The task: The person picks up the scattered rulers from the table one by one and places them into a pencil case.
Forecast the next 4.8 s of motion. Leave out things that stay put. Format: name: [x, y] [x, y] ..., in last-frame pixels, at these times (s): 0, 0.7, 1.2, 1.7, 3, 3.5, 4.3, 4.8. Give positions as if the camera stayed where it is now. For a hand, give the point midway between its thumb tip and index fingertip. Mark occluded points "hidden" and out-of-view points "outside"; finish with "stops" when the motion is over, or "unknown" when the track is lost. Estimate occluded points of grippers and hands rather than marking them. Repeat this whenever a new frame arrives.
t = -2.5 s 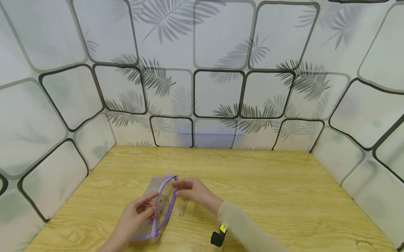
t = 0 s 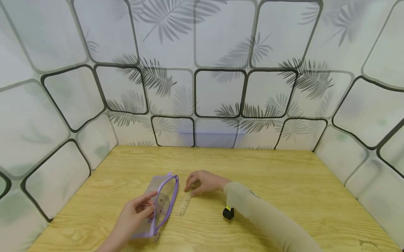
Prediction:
clear straight ruler: [188, 197] [190, 197] [194, 197] [196, 199] [198, 203] [197, 205] [189, 205] [185, 207]
right hand: [187, 194] [190, 195] [193, 196] [194, 195] [197, 199] [194, 197] [188, 196] [184, 197]

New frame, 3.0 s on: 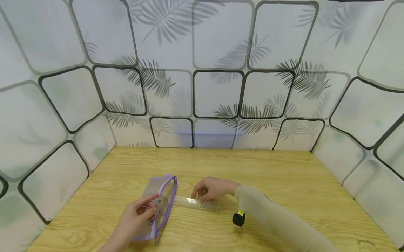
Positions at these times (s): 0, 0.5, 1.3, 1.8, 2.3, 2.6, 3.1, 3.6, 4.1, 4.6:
clear straight ruler: [197, 204] [196, 205] [188, 205] [183, 208] [176, 207] [173, 207] [167, 207] [163, 207] [161, 207] hidden
right hand: [195, 200] [193, 198] [187, 197] [182, 198] [177, 196] [173, 196] [168, 197] [163, 198] stops

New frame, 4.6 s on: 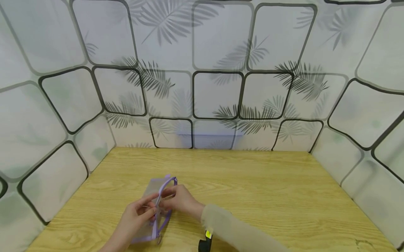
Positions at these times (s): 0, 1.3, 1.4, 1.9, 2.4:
left hand: [158, 201] [161, 205] [162, 207] [165, 211] [168, 213]
right hand: [160, 200] [185, 186] [187, 185] [191, 185] [196, 185]

